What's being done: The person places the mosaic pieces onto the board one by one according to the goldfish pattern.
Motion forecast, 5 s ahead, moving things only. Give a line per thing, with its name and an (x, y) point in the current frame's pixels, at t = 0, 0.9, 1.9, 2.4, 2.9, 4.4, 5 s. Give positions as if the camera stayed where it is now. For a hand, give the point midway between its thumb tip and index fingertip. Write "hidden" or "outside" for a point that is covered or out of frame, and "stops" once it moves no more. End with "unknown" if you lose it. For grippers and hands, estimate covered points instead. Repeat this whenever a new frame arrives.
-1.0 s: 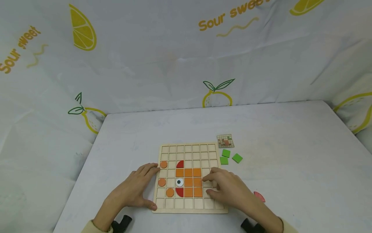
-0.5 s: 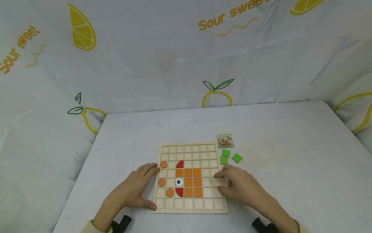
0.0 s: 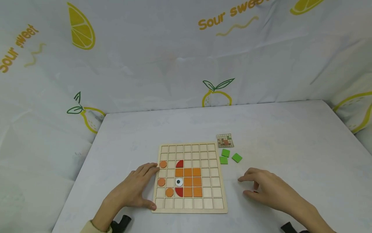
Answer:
red quarter-circle mosaic piece: hidden (260, 199) (259, 198) (256, 195) (242, 192) (207, 192) (207, 191)
right hand: (246, 191) (265, 206) (261, 204) (258, 201) (244, 198) (211, 195) (217, 175)

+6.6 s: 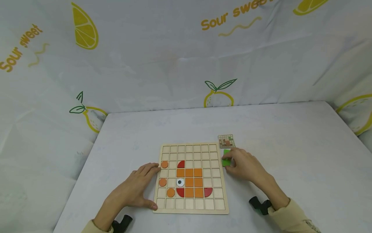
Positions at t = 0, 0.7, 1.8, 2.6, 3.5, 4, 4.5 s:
green square mosaic piece: (226, 162) (218, 160) (207, 163) stops
green square mosaic piece: (239, 158) (239, 158) (239, 158) (239, 158) (239, 158) (238, 158) (224, 158)
right hand: (229, 165) (221, 161) (210, 164) (211, 165) (241, 159) (241, 161) (226, 159)

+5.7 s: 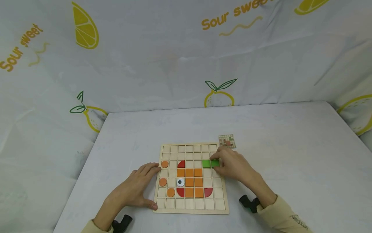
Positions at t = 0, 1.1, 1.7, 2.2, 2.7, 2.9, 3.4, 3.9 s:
green square mosaic piece: hidden (228, 153) (217, 152) (206, 155) stops
right hand: (218, 165) (230, 154) (219, 154) (208, 156) (208, 156) (208, 156) (207, 157) (219, 156)

